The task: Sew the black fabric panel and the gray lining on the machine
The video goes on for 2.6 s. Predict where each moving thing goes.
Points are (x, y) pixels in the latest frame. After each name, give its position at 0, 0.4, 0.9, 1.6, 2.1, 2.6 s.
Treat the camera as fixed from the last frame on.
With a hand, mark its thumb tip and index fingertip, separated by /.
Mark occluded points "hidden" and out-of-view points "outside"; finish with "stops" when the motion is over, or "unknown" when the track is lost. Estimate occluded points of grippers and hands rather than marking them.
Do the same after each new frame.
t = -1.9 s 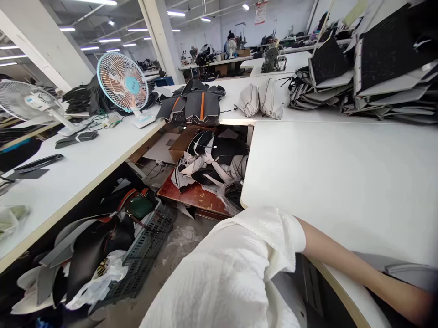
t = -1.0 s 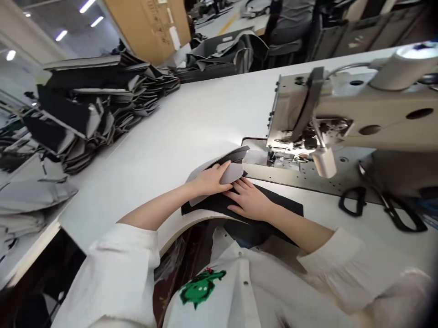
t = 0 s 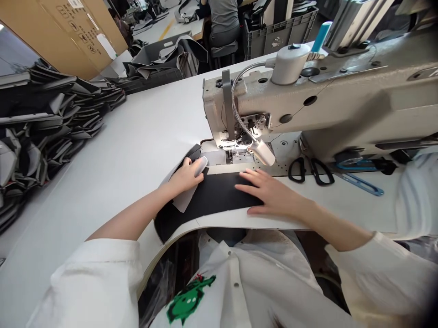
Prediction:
black fabric panel: (216, 194) (222, 190) (235, 187) (235, 185) (235, 181) (232, 182)
gray lining piece: (190, 185) (190, 186) (208, 172) (209, 171) (210, 168) (213, 167)
left hand: (201, 173)/(202, 160) (202, 180)/(212, 166) (210, 177)/(224, 163) (214, 169)/(228, 163) stops
right hand: (248, 208)/(237, 187) (261, 186)/(244, 183) (236, 196)/(223, 191) (237, 190)/(227, 184) (240, 187)/(228, 182) (236, 200)/(224, 189)

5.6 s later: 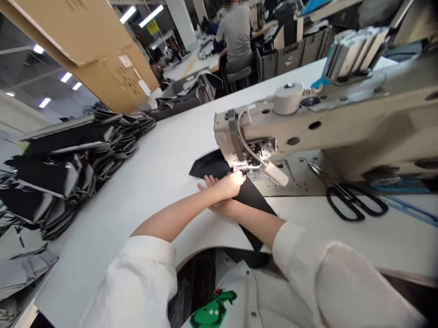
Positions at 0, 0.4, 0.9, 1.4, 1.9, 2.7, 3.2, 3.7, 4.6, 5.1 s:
black fabric panel: hidden (240, 195) (224, 177) (222, 174) (222, 169) (218, 150) (218, 149) (221, 144) (187, 223) (209, 233)
gray lining piece: hidden (228, 180) (234, 187) (235, 182) (236, 182) (232, 171) (231, 171) (232, 170) (227, 247) (244, 234)

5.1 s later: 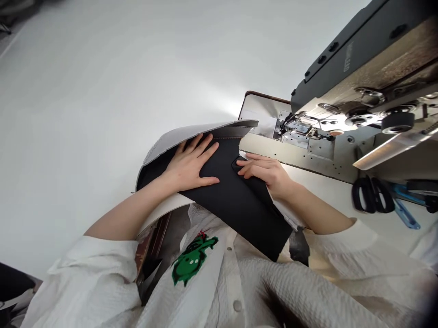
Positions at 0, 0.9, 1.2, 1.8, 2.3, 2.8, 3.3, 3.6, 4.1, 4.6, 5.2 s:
black fabric panel: (222, 187) (182, 141) (182, 141) (182, 141) (239, 204) (272, 213) (262, 211) (263, 207) (264, 207) (262, 206) (264, 201)
gray lining piece: (284, 208) hidden hidden hidden hidden hidden (353, 213) (356, 214) (357, 215) (357, 216) (364, 216)
gray lining piece: hidden outside outside (321, 250) (212, 166) (247, 139) (256, 142) (256, 143) (258, 141) (256, 137) (260, 132)
right hand: (250, 178)/(247, 182) outside outside (348, 275)/(323, 252) (227, 170)/(225, 149) (286, 186)/(270, 178) (280, 181)/(275, 172) (282, 181)/(277, 178) (285, 179)/(279, 176) (289, 179)/(282, 178) (295, 176)/(285, 173)

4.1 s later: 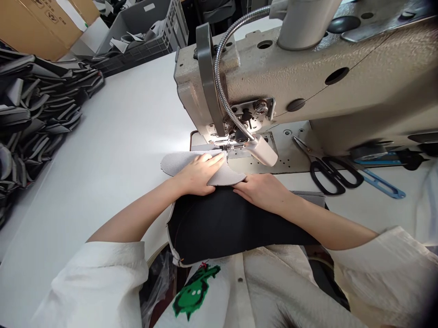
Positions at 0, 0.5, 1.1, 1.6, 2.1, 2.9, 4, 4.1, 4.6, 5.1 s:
black fabric panel: (229, 221) (227, 221) (226, 216) (222, 201) (229, 200) (222, 196) (209, 188) (209, 187) (209, 187) (206, 179)
gray lining piece: (311, 200) (312, 201) (315, 199) (303, 187) (287, 208) (265, 208) (240, 207) (240, 207) (239, 206) (235, 200)
gray lining piece: (202, 167) (200, 165) (202, 159) (201, 145) (197, 143) (193, 130) (215, 150) (215, 149) (215, 148) (215, 145)
left hand: (210, 184)/(226, 160) (208, 181)/(223, 168) (209, 174)/(226, 163) (207, 159)/(223, 154) (216, 162)/(225, 160) (218, 156)/(226, 157) (214, 153)/(222, 158) (214, 153)/(221, 157) (216, 153)/(223, 157) (215, 147)/(222, 150)
right hand: (237, 189)/(236, 187) (239, 188)/(241, 187) (242, 183)/(240, 182) (235, 173)/(230, 168) (240, 177)/(230, 172) (240, 178)/(229, 180) (227, 177)/(220, 171) (227, 177)/(220, 171) (227, 176)/(221, 171) (226, 171)/(219, 163)

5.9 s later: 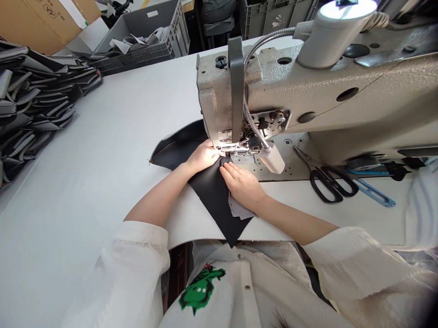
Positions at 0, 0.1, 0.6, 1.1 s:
gray lining piece: (218, 149) (217, 149) (209, 130) (205, 111)
left hand: (217, 152)/(225, 155) (217, 153)/(225, 155) (211, 153)/(217, 157) (208, 159)/(198, 141)

